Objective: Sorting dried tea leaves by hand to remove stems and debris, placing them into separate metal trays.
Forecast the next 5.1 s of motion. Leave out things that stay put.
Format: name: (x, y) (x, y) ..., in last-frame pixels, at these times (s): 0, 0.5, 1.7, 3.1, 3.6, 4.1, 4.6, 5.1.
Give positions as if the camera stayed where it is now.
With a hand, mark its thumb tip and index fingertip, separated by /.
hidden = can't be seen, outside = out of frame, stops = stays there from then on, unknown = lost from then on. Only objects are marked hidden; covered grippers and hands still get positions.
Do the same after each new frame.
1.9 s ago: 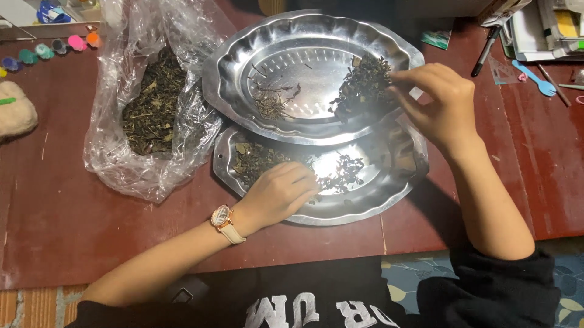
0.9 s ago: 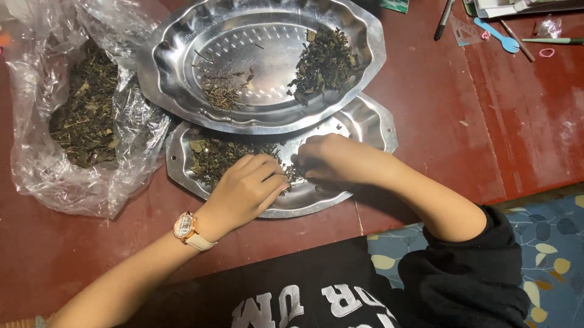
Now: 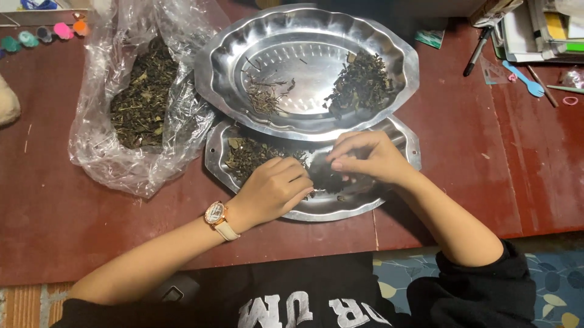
pinch of dried tea leaves: (329, 165) (333, 162) (323, 174) (329, 164) (322, 174) (336, 154) (374, 77) hidden
right hand: (332, 166)/(327, 162) (337, 161)/(332, 159) (334, 194)/(330, 168) (332, 166)/(341, 167) (322, 180)/(323, 174) (336, 156)/(335, 153) (381, 85)/(373, 76) (391, 136)/(390, 129)

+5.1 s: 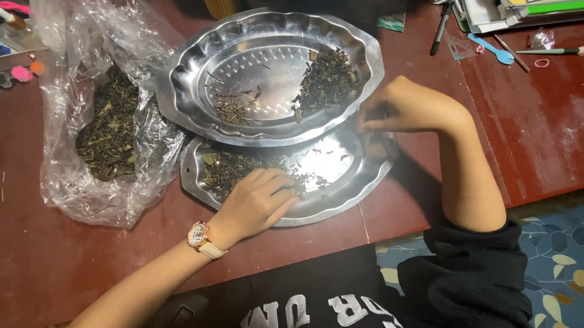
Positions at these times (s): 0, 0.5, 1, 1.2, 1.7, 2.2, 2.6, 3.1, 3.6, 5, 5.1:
thin dried tea stem: hidden hidden hidden hidden hidden (324, 66) (322, 69) (274, 90) hidden hidden hidden
right hand: (363, 129)/(362, 122) (332, 114)/(332, 110) (333, 116)/(339, 110) (337, 112)/(345, 107) (330, 70)/(326, 72) (334, 62)/(337, 68) (328, 64)/(328, 70) (280, 93)/(277, 89) (338, 108)/(333, 102) (348, 72)/(341, 72) (328, 95)/(305, 90)

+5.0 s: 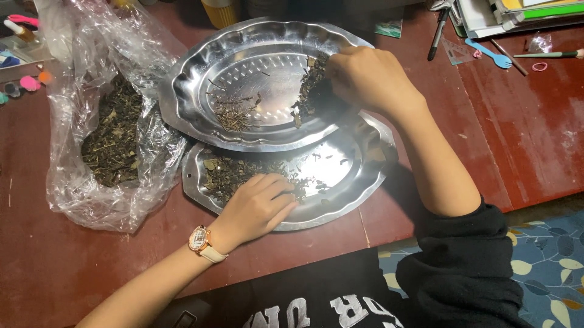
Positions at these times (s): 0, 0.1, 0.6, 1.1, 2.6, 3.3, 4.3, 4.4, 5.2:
left hand: (297, 203)/(288, 204) (297, 204)/(288, 204) (296, 203)/(291, 200) (289, 190)/(285, 189) (291, 195)/(290, 193) stops
right hand: (345, 78)/(339, 78) (326, 100)/(304, 96) (348, 103)/(340, 100) (326, 192)/(326, 181) (357, 160)/(357, 148) (344, 177)/(339, 164) (356, 164)/(350, 156) (359, 163)/(355, 159) (351, 170)/(351, 158)

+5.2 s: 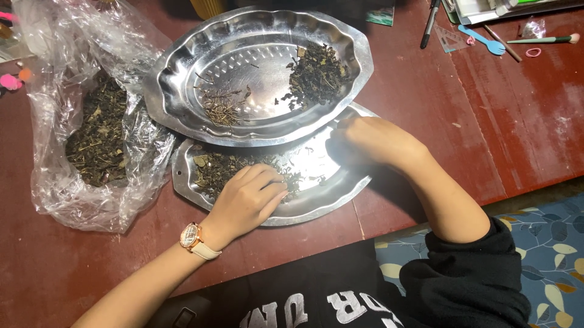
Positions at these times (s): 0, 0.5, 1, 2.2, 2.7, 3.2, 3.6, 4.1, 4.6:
small dried tea leaf bits: (335, 135) (350, 78) hidden hidden hidden hidden hidden hidden hidden
right hand: (344, 162)/(344, 151) (355, 81)/(352, 78) (319, 170)/(323, 156) (341, 102)/(345, 100) (320, 158)/(320, 146) (318, 160)/(315, 146) (326, 161)/(326, 155) (332, 152)/(334, 145) (328, 147)/(331, 146)

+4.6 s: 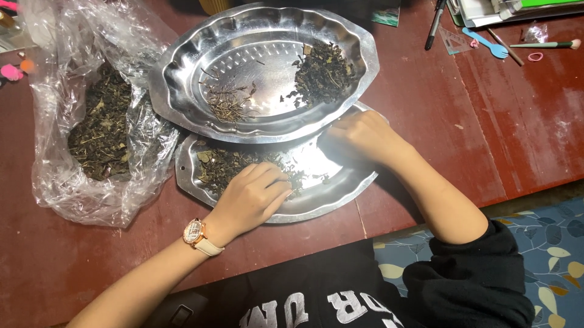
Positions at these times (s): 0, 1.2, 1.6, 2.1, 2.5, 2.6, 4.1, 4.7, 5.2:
thin dried tea stem: hidden hidden (321, 136) (252, 93) hidden hidden hidden hidden hidden
left hand: (290, 190)/(288, 189) (290, 190)/(288, 189) (290, 191)/(287, 190) (291, 191)/(286, 190) (291, 190)/(287, 189) (291, 190)/(286, 189) (281, 177)/(283, 174) (275, 182)/(285, 182) (274, 183)/(284, 184)
right hand: (332, 146)/(336, 145) (332, 152)/(316, 138) (343, 156)/(326, 143) (263, 92)/(262, 88) (283, 128)/(280, 129) (293, 152)/(288, 149) (312, 173)/(308, 177) (306, 181)/(309, 170) (304, 171)/(310, 171)

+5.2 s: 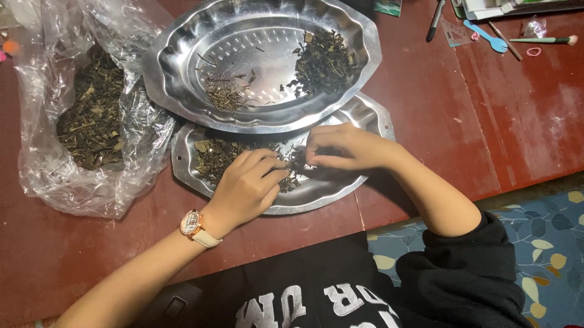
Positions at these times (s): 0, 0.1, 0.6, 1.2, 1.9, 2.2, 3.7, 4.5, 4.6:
pinch of dried tea leaves: hidden hidden hidden hidden (291, 163) (297, 164) (312, 153) (349, 77) hidden
left hand: (273, 175)/(284, 176) (274, 174)/(283, 176) (275, 175)/(284, 178) (275, 175)/(284, 177) (281, 178)/(281, 172) (289, 186)/(286, 170) (282, 180)/(283, 180) (279, 177)/(283, 177) (280, 176)/(284, 174)
right hand: (305, 162)/(310, 162) (309, 159)/(312, 160) (317, 124)/(311, 122) (307, 163)/(305, 160) (299, 169)/(298, 165) (298, 163)/(301, 161) (310, 154)/(308, 152) (349, 76)/(352, 74) (342, 80)/(347, 68)

